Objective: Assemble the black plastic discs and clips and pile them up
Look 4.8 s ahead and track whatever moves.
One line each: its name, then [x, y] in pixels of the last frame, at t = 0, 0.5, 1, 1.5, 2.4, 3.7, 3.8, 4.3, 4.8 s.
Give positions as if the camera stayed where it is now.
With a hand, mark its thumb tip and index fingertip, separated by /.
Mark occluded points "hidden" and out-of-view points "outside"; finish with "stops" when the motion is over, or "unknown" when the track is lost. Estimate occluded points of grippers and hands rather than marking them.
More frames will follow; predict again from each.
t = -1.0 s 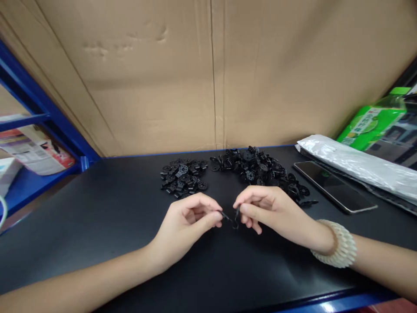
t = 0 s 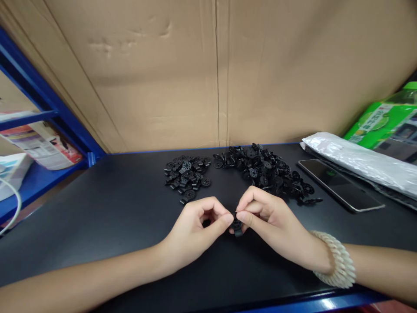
black plastic disc clip: [237, 223] [181, 182] hidden hidden hidden hidden hidden hidden hidden
black plastic disc clip: hidden hidden hidden hidden [258, 213] [233, 221] [232, 219] [194, 179] [209, 190]
left hand: [234, 216]/[229, 228] [200, 176]/[199, 181] [204, 188]/[208, 182] [221, 219]/[238, 220] [242, 254]/[240, 205] [234, 220]/[232, 224] [233, 218]/[232, 220] [200, 176]/[198, 174] [211, 189]/[212, 183]
right hand: [236, 214]/[243, 218] [239, 202]/[236, 203] [237, 224]/[239, 236] [295, 154]/[298, 158] [255, 204]/[262, 210] [233, 217]/[239, 230] stops

